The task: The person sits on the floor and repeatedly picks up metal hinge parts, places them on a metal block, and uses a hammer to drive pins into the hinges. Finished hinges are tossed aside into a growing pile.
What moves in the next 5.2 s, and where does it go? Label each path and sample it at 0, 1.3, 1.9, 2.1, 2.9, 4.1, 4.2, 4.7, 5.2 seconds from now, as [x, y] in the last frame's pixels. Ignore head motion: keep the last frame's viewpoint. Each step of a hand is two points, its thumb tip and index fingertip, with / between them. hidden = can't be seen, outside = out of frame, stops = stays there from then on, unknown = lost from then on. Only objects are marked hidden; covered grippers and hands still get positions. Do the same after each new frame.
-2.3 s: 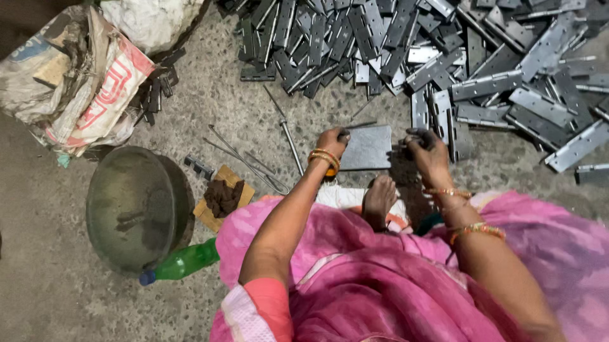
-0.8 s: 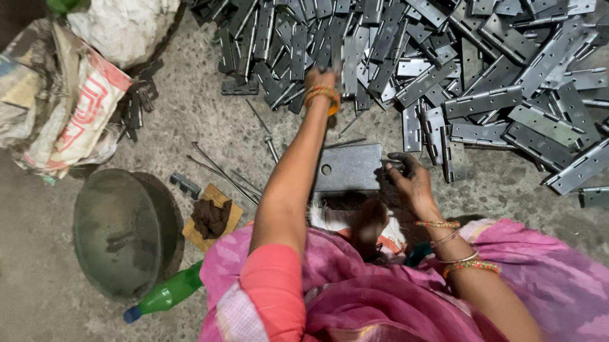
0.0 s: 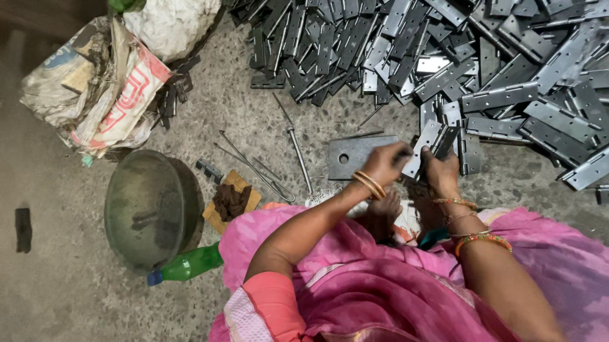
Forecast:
steel hinge: [430, 148] [420, 159] [423, 148] [423, 149] [417, 164] [442, 167] [445, 168] [498, 191] [477, 158]
steel hinge: hidden [307, 101] [312, 99] [288, 92] [381, 153] [344, 149] [344, 150] [343, 153] [339, 150]
left hand: [411, 160]/[408, 149] [322, 117]/[306, 110] [318, 111]/[315, 105] [299, 110]/[291, 101] [377, 143]/[369, 142] [350, 163]/[339, 158] [350, 165]/[339, 160] [348, 169]/[340, 163] [354, 149]/[346, 158]
right hand: [425, 146]/[431, 140] [415, 159]/[413, 158] [419, 146]/[420, 144] [417, 145]/[417, 140] [416, 149]/[418, 154] [448, 158]/[443, 152] [453, 157]/[440, 151] [507, 172]/[495, 161] [480, 139]/[477, 130]

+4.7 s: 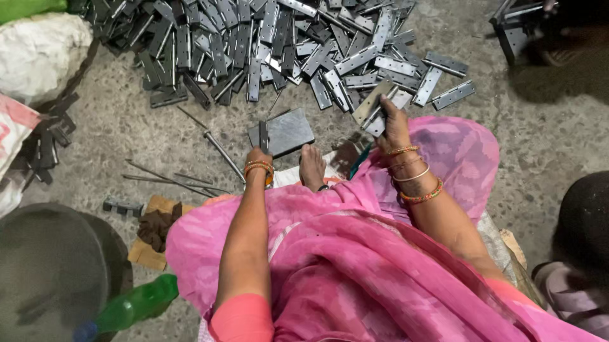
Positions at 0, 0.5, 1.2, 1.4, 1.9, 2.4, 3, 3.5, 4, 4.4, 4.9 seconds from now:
steel hinge: [382, 108] [361, 95] [294, 124] [295, 123] [291, 125] [294, 126] [326, 98] [514, 99] hidden hidden hidden
steel hinge: [264, 139] [259, 136] [237, 81] [251, 151] [249, 80] [278, 114] [254, 136] [255, 138] [254, 138] [273, 124] [307, 116]
left hand: [273, 150]/[264, 149] [272, 130]/[268, 142] [253, 105]/[253, 104] [265, 131]/[258, 122] [260, 109]/[253, 107] [283, 125]/[275, 130] [263, 129]/[265, 141] [263, 135]/[266, 146] [263, 135]/[265, 150] [282, 126]/[274, 132] [308, 135]/[297, 131]
right hand: [381, 91]/[372, 89] [357, 79]/[353, 76] [295, 121]/[290, 115] [295, 125]/[288, 117] [293, 125]/[285, 116] [294, 124]/[290, 116] [329, 88]/[324, 90] [530, 107]/[524, 102] outside [345, 107]/[341, 101] [303, 117]/[306, 112]

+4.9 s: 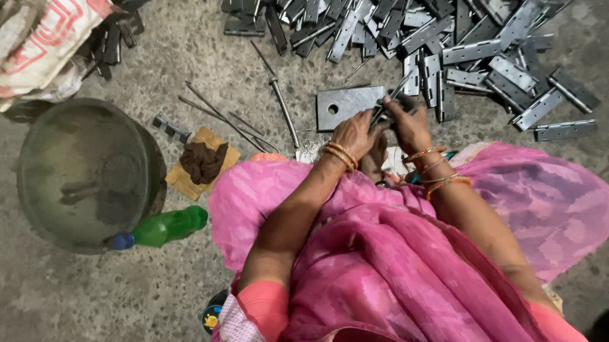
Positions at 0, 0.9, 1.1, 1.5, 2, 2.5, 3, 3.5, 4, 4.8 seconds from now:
long steel bolt hammer: [285, 112] [280, 107] [282, 106] [278, 108] [409, 43] [361, 87] [359, 65] [345, 94] [330, 60] [346, 57]
steel hinge: [389, 100] [392, 105] [390, 104] [387, 102] [384, 102] [379, 103] [369, 95] [363, 103] [362, 110] [374, 112]
left hand: [384, 121]/[372, 112] [285, 125]/[276, 123] [288, 122]/[278, 120] [281, 110]/[280, 114] [395, 61]/[397, 40] [346, 103]/[344, 95] [345, 84]/[340, 74] [349, 94]/[343, 101] [330, 91]/[328, 92] [335, 87]/[334, 88]
right hand: [386, 99]/[389, 93] [379, 107]/[397, 100] [377, 108]/[397, 99] [377, 108]/[393, 94] [379, 108]/[387, 100] [375, 111]/[383, 101] [374, 109]/[380, 89] [370, 111]/[375, 101] [373, 110]/[379, 105] [375, 117]/[388, 108]

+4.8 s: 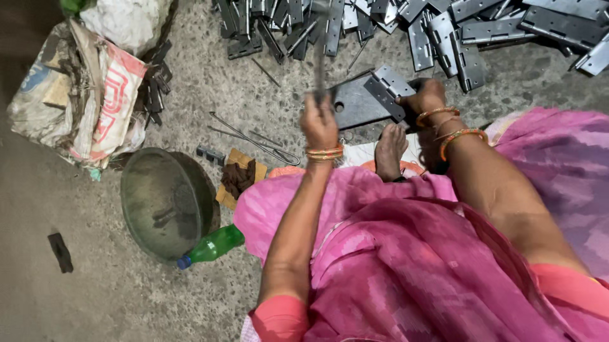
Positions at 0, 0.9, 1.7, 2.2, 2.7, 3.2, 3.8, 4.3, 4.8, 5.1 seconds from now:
long steel bolt hammer: [320, 66] [283, 112] [359, 109] [337, 109] [338, 107] [194, 116] [353, 80] [333, 92] [195, 105] [360, 90]
steel hinge: [391, 93] [390, 91] [386, 87] [391, 89] [372, 83] [373, 85] [373, 87] [371, 86] [372, 88] [374, 94]
left hand: [325, 94]/[326, 93] [311, 111]/[312, 108] [350, 132]/[344, 129] [340, 122]/[332, 127] [343, 119]/[337, 124] [218, 107]/[221, 90] [352, 100]/[348, 92] [348, 97]/[341, 79] [220, 110]/[207, 91] [360, 117]/[351, 97]
right hand: [392, 99]/[407, 83] [398, 91]/[408, 84] [396, 93]/[405, 85] [393, 93]/[403, 83] [374, 72]/[373, 61] [369, 79]/[372, 66] [371, 79]/[381, 71] [369, 83]/[369, 68] [369, 86]/[374, 71] [370, 90]/[371, 77]

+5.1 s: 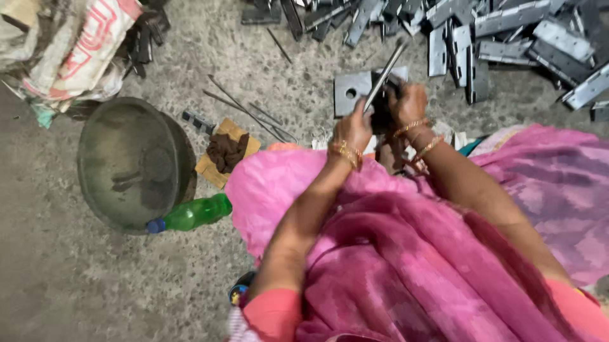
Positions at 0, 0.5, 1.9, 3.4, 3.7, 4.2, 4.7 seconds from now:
long steel bolt hammer: [383, 78] [256, 27] [314, 92] stops
steel hinge: [360, 22] [360, 22] [360, 22] [360, 22] [360, 22] [360, 22] [343, 43]
left hand: [373, 106]/[368, 85] [305, 57]/[282, 33] [365, 86]/[372, 81] [348, 91]/[356, 98] [360, 100]/[354, 100] [359, 49]/[344, 26] [344, 48]/[337, 52]
right hand: [384, 84]/[388, 72] [386, 78]/[389, 64] [403, 81]/[400, 79] unknown

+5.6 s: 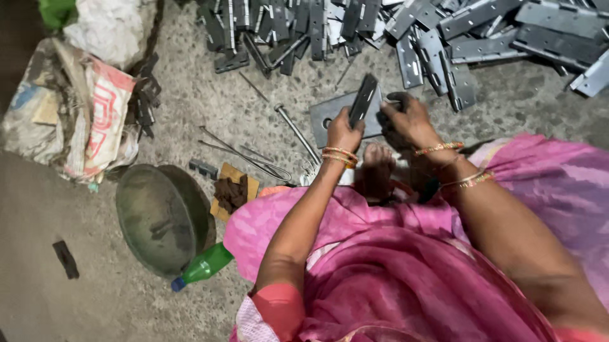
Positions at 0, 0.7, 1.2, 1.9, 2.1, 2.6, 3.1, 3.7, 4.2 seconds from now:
long steel bolt hammer: [298, 135] [298, 135] [298, 135] [298, 135] [296, 130] [271, 111] [344, 134] [90, 258] [295, 103]
steel hinge: [362, 102] [383, 99] [376, 105] [373, 104] [375, 110] [371, 112] stops
left hand: [363, 119]/[354, 110] [369, 116]/[367, 114] [357, 108]/[364, 106] [319, 108]/[311, 94] [304, 136]/[295, 136] [281, 116]/[286, 115] [331, 149]/[327, 127] [219, 187]/[222, 167] [303, 129]/[298, 116]
right hand: [381, 102]/[387, 96] [382, 102]/[389, 94] [385, 108]/[382, 102] [380, 110]/[375, 102] [380, 114]/[371, 105] [375, 114]/[365, 107] stops

